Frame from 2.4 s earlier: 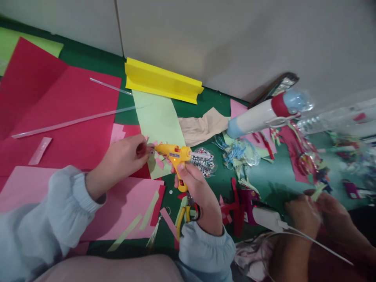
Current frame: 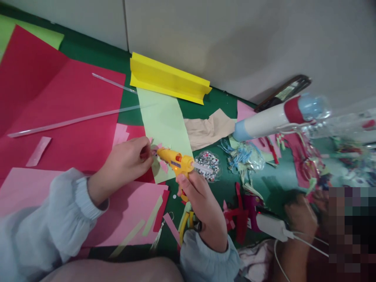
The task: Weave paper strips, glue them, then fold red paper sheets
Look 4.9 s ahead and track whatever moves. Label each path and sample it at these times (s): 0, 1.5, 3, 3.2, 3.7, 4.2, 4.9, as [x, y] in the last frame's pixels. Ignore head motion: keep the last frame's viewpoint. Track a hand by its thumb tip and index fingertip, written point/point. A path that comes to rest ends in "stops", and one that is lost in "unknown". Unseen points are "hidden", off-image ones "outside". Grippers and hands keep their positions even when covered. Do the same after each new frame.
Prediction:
yellow hot glue gun: [178, 162] [181, 161] [182, 158] [182, 157] [181, 159] [190, 158] [206, 154]
left hand: [151, 156]/[145, 156] [151, 156]/[145, 156] [151, 155]/[145, 156] [151, 156]/[145, 156] [151, 157]/[145, 156] [152, 156]/[145, 156] [159, 157]/[148, 153]
right hand: [180, 173]/[182, 191] [184, 170]/[182, 186] [184, 169]/[182, 184] [184, 169]/[182, 184] [184, 171]/[181, 186] [193, 169]/[186, 191] [210, 165]/[195, 175]

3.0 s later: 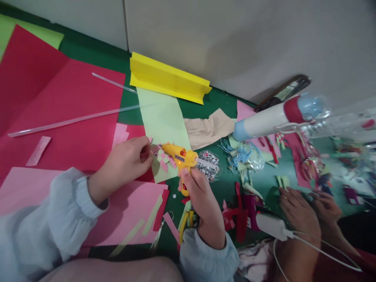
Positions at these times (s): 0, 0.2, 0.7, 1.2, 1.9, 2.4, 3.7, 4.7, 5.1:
yellow hot glue gun: [182, 157] [182, 157] [181, 159] [189, 158] [205, 154] [203, 154] [205, 153] [219, 154] [239, 153]
left hand: [151, 155]/[145, 156] [151, 156]/[145, 156] [151, 156]/[145, 156] [152, 156]/[145, 156] [159, 157]/[148, 153] [150, 154]/[155, 150] [151, 153]/[155, 151] [152, 152]/[155, 143] [151, 152]/[152, 153]
right hand: [183, 169]/[182, 184] [184, 168]/[182, 184] [183, 171]/[181, 185] [193, 169]/[185, 191] [210, 165]/[195, 174] [209, 165]/[194, 170] [210, 165]/[195, 173] [226, 165]/[204, 166] [249, 165]/[224, 162]

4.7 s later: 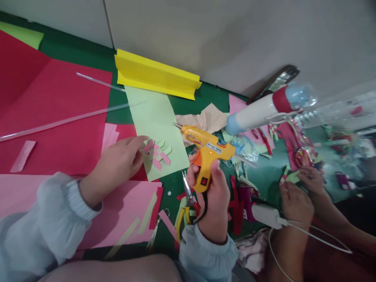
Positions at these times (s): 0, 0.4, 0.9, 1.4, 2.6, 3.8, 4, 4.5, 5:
yellow hot glue gun: [209, 147] [228, 146] [227, 146] [227, 146] [227, 146] hidden hidden hidden [225, 146]
left hand: [143, 150]/[147, 141] [142, 151]/[144, 152] [146, 166]/[157, 155] [152, 165]/[155, 164] [131, 139]/[134, 137] [148, 153]/[153, 146] [146, 153]/[152, 151] [143, 152]/[151, 148] [140, 151]/[150, 151]
right hand: [216, 158]/[195, 161] [238, 157]/[214, 155] [236, 156]/[213, 156] [236, 156]/[212, 157] [234, 156]/[210, 154] unknown

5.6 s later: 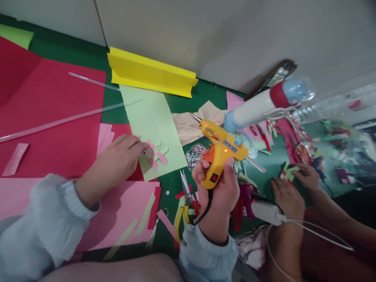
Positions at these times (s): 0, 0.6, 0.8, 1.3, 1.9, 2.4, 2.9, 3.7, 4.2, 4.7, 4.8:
yellow hot glue gun: [223, 143] hidden hidden hidden hidden hidden hidden [162, 185] [159, 185] hidden hidden
pink and green woven paper fish: [149, 151] [148, 151] [148, 152] [148, 152] [148, 152] [146, 151] [143, 150] [147, 151] [148, 150] [141, 149] [141, 149]
left hand: [138, 152]/[154, 145] [137, 151]/[152, 143] [139, 151]/[149, 150] [138, 149]/[151, 147] [136, 143]/[147, 136] [128, 152]/[128, 159] [129, 166]/[132, 166] [129, 165]/[144, 154] [129, 166]/[148, 154] [91, 156]/[111, 150] [51, 163]/[74, 166]
right hand: [232, 154]/[206, 154] [233, 155]/[207, 155] [233, 155]/[207, 155] [232, 155]/[206, 155] [232, 157]/[206, 156] [229, 156]/[204, 159] [195, 155]/[179, 163] [176, 153]/[167, 160] [174, 154]/[168, 162] [190, 154]/[175, 156] [190, 158]/[177, 158]

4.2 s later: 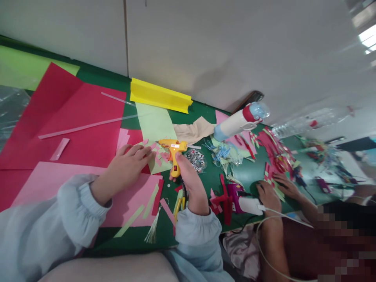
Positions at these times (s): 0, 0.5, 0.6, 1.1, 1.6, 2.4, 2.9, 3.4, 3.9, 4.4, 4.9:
yellow hot glue gun: [175, 147] [187, 145] [186, 148] [201, 171] [158, 179] [160, 181] stops
pink and green woven paper fish: [154, 151] [149, 149] [149, 149] [149, 149] [149, 149] [142, 148] [143, 146] [145, 147] [146, 147] [152, 147] [156, 149]
left hand: [139, 162]/[154, 154] [120, 147]/[131, 145] [99, 146]/[109, 152] [31, 179]/[44, 190] outside outside outside [2, 238]/outside [26, 225]/[37, 232] [145, 159]/[143, 148] unknown
right hand: [176, 151]/[170, 159] [188, 149]/[176, 154] [188, 150]/[178, 154] [196, 169]/[188, 174] [164, 186]/[169, 176] [153, 164]/[146, 141] [154, 159]/[148, 140] [142, 168]/[130, 157] [154, 153]/[148, 142] [174, 163]/[163, 154] [177, 161]/[167, 157]

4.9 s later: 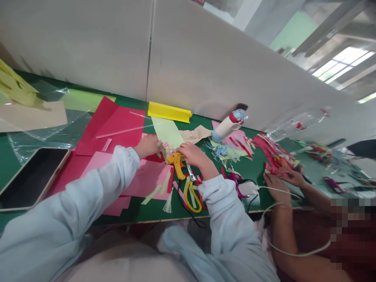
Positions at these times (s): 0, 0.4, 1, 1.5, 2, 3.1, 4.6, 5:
yellow hot glue gun: [175, 160] [175, 160] [175, 160] [175, 160] [176, 164] [195, 169] [192, 173] [192, 173]
right hand: [185, 156]/[177, 154] [187, 156]/[178, 153] [193, 146]/[187, 141] [184, 149]/[184, 143] [182, 151]/[181, 154] [194, 179]/[199, 181] [177, 148]/[177, 151] [165, 153]/[165, 154]

